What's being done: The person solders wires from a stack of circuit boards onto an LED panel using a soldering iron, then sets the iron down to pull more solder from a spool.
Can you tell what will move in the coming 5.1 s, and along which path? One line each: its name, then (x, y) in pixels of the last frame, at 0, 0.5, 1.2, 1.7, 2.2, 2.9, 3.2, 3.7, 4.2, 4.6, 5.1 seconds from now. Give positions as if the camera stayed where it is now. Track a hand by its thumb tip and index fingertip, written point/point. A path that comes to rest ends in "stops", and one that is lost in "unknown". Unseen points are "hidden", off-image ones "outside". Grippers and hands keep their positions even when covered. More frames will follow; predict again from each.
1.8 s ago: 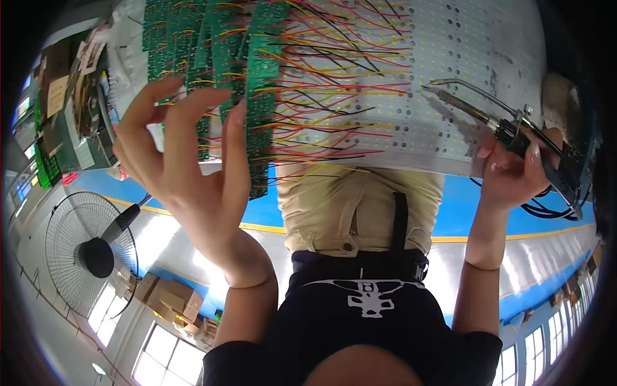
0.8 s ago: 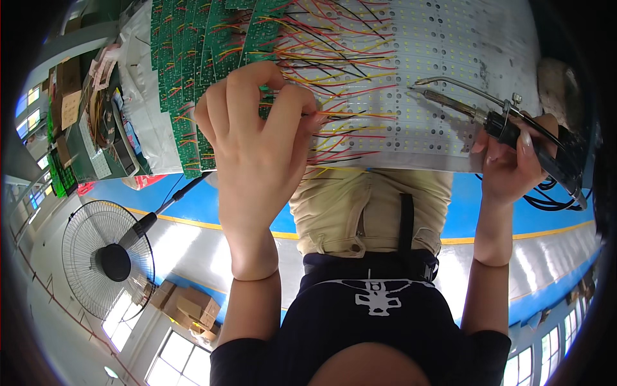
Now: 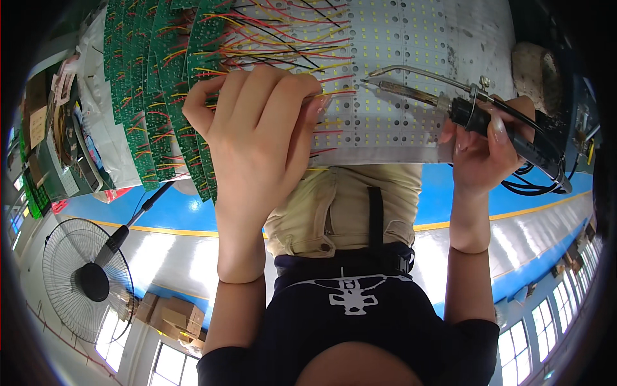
green circuit board strip with wires: (202, 150) (202, 150) (208, 143) (207, 138) (209, 134) stops
left hand: (310, 99)/(310, 92) (309, 98)/(314, 93) (315, 104)/(305, 106) (304, 94)/(306, 88) (309, 91)/(321, 92) (311, 92)/(319, 89) (314, 91)/(320, 89) (315, 90)/(321, 91) (315, 87)/(319, 91) (322, 100)/(326, 86) (315, 103)/(326, 93)
right hand: (492, 116)/(479, 107) (492, 114)/(481, 109) (490, 114)/(480, 107) (490, 114)/(481, 107) (490, 109)/(485, 104) (487, 106)/(484, 108) (488, 108)/(483, 105) (482, 104)/(483, 108) (492, 108)/(487, 102) (496, 111)/(490, 101) (490, 110)/(487, 108)

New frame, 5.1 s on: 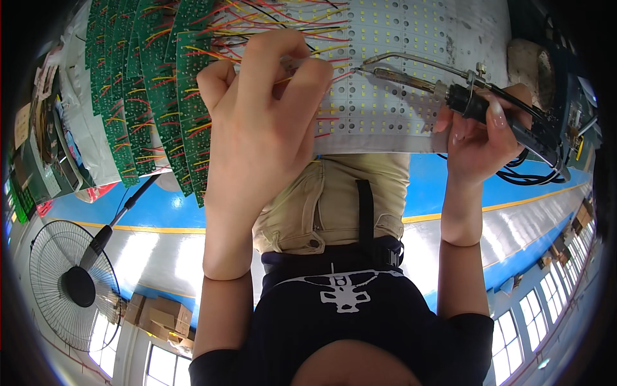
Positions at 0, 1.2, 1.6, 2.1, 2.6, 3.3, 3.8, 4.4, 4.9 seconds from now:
left hand: (306, 89)/(319, 78) (307, 96)/(322, 80) (309, 95)/(323, 80) (309, 95)/(324, 80) (309, 94)/(324, 78) (315, 94)/(317, 76) (324, 91)/(322, 73) stops
right hand: (488, 100)/(484, 99) (485, 96)/(485, 100) (483, 96)/(483, 101) (483, 93)/(480, 98) (489, 99)/(488, 96) (479, 111)/(486, 93) (482, 120)/(491, 101) (484, 122)/(493, 101) (495, 121)/(499, 95)

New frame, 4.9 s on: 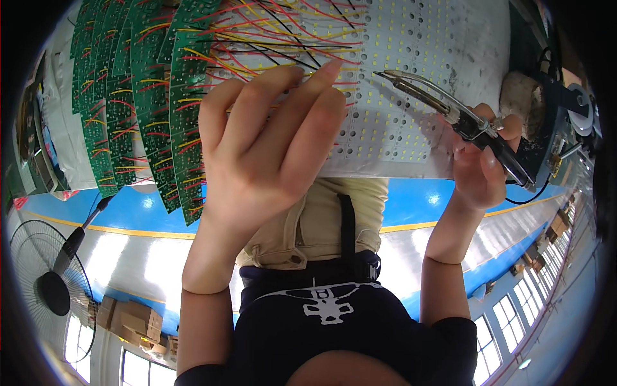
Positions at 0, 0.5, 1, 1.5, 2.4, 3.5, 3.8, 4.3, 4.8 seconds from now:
soldering iron with solder feed tube: (467, 125) (465, 131) (463, 139) (463, 139) (464, 138) (485, 127) (458, 129) (452, 129) (451, 129)
green circuit board strip with wires: (186, 125) (187, 107) (191, 88) (190, 85) (186, 88) (177, 90) (189, 131) (196, 121) (192, 133)
left hand: (323, 109)/(329, 92) (330, 111)/(336, 98) (338, 116)/(337, 101) (336, 116)/(334, 101) (335, 117)/(333, 103) (318, 97)/(323, 75) (323, 73)/(334, 62) (319, 71)/(323, 64) (287, 72)/(293, 63)
right hand: (488, 155)/(494, 129) (468, 162)/(487, 142) (467, 161)/(483, 151) (466, 156)/(481, 151) (474, 157)/(483, 150) (510, 154)/(501, 119) (477, 150)/(482, 139) (465, 153)/(477, 143) (465, 153)/(476, 142)

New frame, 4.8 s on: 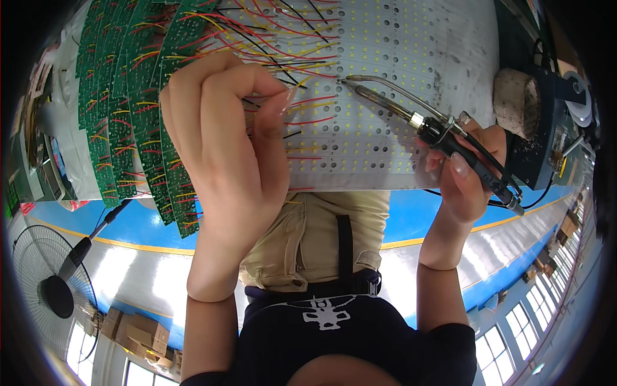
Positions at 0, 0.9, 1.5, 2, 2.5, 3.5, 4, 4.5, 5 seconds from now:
soldering iron with solder feed tube: (437, 134) (463, 139) (520, 198) (524, 201) (520, 199) (509, 145) (474, 122) (461, 127) (461, 126)
green circuit board strip with wires: (171, 152) (166, 155) (167, 110) (167, 110) (167, 110) (171, 153) (167, 138) (171, 130) (171, 132)
left hand: (260, 92)/(262, 83) (262, 88)/(263, 81) (257, 97)/(257, 90) (268, 91)/(273, 80) (279, 92)/(284, 89) (296, 91)/(294, 87) stops
right hand: (452, 158)/(465, 144) (484, 161)/(481, 143) (520, 213)/(520, 212) (524, 218)/(523, 216) (531, 220)/(529, 203) (524, 163)/(519, 143) (505, 129)/(496, 116) (484, 132)/(488, 123) (484, 132)/(490, 123)

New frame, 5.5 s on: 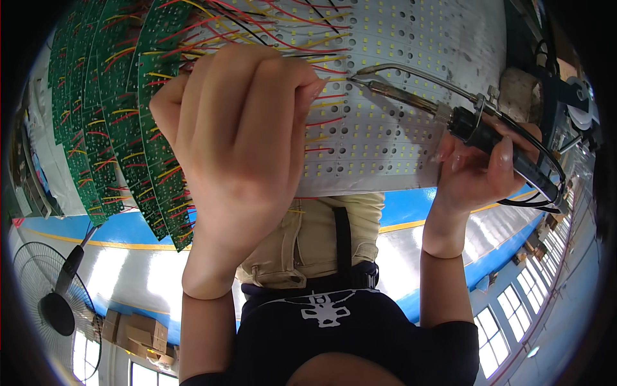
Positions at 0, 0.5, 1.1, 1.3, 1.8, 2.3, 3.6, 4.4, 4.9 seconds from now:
green circuit board strip with wires: (158, 151) (158, 152) (162, 154) (159, 156) (160, 156) hidden (173, 173) (164, 151) (161, 147)
right hand: (495, 135)/(498, 126) (486, 142)/(495, 129) (490, 142)/(500, 129) (496, 145)/(501, 129) (494, 143)/(502, 129) (489, 135)/(497, 127) (503, 138)/(492, 111) (494, 131)/(486, 112) (495, 133)/(485, 113)

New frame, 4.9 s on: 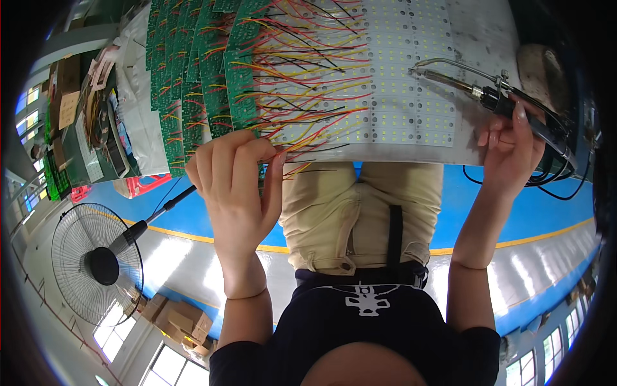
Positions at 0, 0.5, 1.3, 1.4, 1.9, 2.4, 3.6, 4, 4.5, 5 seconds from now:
soldering iron with solder feed tube: (496, 100) (493, 101) (496, 101) (496, 101) (499, 103) (497, 104) (482, 113) (485, 111) (479, 120) (477, 121)
green circuit board strip with wires: (243, 118) (238, 118) (241, 111) (241, 109) (242, 106) (247, 89) (239, 112) (242, 114) stops
left hand: (279, 156)/(270, 152) (239, 155)/(232, 150) (244, 133)/(240, 126) (245, 132)/(239, 122) (245, 133)/(243, 122) (267, 128)/(263, 120) (331, 119)/(333, 94) (328, 127)/(338, 108) (332, 124)/(344, 110) (329, 121)/(347, 109)
right hand: (519, 109)/(508, 92) (518, 110)/(506, 93) (522, 110)/(511, 93) (522, 111)/(511, 94) (523, 113)/(510, 95) (519, 110)/(507, 94) (509, 118)/(505, 108) (510, 115)/(503, 102) (502, 121)/(500, 114) (498, 119)/(499, 114)

